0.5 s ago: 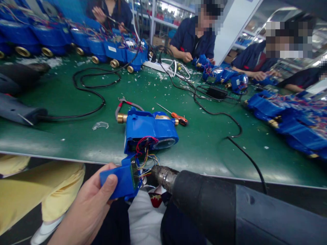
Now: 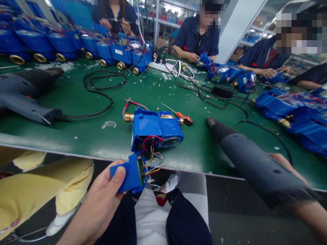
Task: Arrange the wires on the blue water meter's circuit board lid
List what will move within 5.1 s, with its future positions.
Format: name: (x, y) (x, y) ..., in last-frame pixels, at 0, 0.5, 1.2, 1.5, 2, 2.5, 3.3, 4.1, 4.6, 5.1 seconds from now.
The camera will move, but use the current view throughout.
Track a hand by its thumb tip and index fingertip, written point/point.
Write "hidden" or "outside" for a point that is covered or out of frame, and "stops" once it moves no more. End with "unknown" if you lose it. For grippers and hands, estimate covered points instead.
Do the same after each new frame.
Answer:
left hand: (129, 166)/(130, 168) (129, 165)/(129, 168) (129, 164)/(128, 168) (131, 167)/(129, 172) (132, 164)/(128, 169) (128, 165)/(128, 169) (128, 166)/(130, 168) (127, 162)/(131, 160) (129, 158)/(137, 156) (127, 161)/(126, 168)

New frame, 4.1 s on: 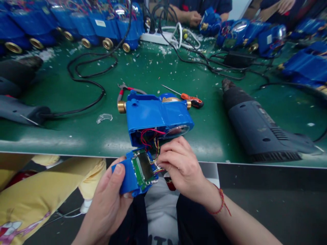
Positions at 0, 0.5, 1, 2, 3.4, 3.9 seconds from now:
blue circuit board lid with LCD: (137, 172) (138, 171) (136, 171) (136, 169) (136, 168) (132, 167)
left hand: (126, 162)/(134, 156) (128, 156)/(140, 151) (125, 162)/(129, 167) (126, 158)/(129, 158) (116, 167)/(119, 165) (113, 171)/(119, 163)
right hand: (161, 159)/(157, 166) (164, 165)/(159, 165) (186, 143)/(186, 147) (172, 148)/(171, 159) (183, 149)/(182, 154) (170, 161)/(168, 165)

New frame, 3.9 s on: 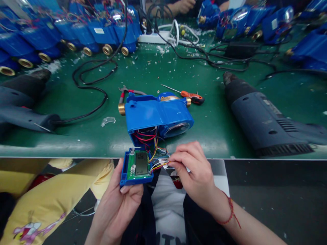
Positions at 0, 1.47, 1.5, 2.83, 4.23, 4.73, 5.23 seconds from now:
blue circuit board lid with LCD: (137, 167) (144, 170) (145, 170) (139, 173) hidden (118, 167) (75, 109)
blue water meter body: (157, 116) (157, 116) (157, 116) (157, 116) (157, 116) (152, 117) (147, 116)
bundle of multicolored wires: (160, 159) (166, 158) (167, 157) (160, 159) hidden (152, 156) (117, 114)
left hand: (119, 171)/(123, 164) (129, 166)/(132, 166) (130, 165)/(133, 166) (128, 165)/(134, 160) unknown
right hand: (172, 160)/(170, 163) (195, 150)/(193, 158) (193, 152)/(190, 157) (165, 152)/(160, 153) unknown

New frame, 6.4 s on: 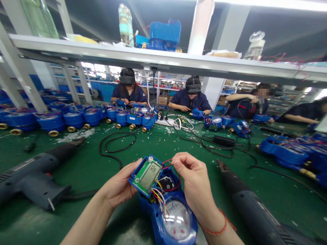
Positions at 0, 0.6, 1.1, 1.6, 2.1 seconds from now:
blue circuit board lid with LCD: (146, 176) (142, 179) (145, 177) (144, 180) (159, 178)
blue water meter body: (170, 210) (170, 210) (170, 210) (170, 210) (170, 216)
bundle of multicolored wires: (160, 191) (156, 197) (157, 196) (150, 201) (164, 202)
right hand: (172, 161)/(174, 166) (182, 156)/(179, 165) (168, 164)/(163, 160) (155, 184)/(142, 161) (168, 186)/(163, 162)

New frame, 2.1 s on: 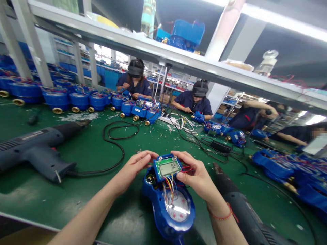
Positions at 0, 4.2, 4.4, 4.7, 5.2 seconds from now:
blue circuit board lid with LCD: (167, 167) (166, 167) (167, 168) (150, 159) (126, 146)
blue water meter body: (170, 203) (170, 200) (170, 200) (148, 191) (110, 176)
orange-handled screwdriver: (185, 171) (185, 171) (185, 171) (182, 172) (195, 168)
bundle of multicolored wires: (170, 188) (158, 167) (159, 167) (143, 156) (120, 141)
left hand: (153, 154)/(159, 158) (168, 189)/(165, 182) (169, 186)/(166, 186) unknown
right hand: (176, 175)/(171, 154) (277, 243)/(264, 229) (212, 204)/(204, 189) (185, 178)/(187, 176) (192, 174)/(192, 168)

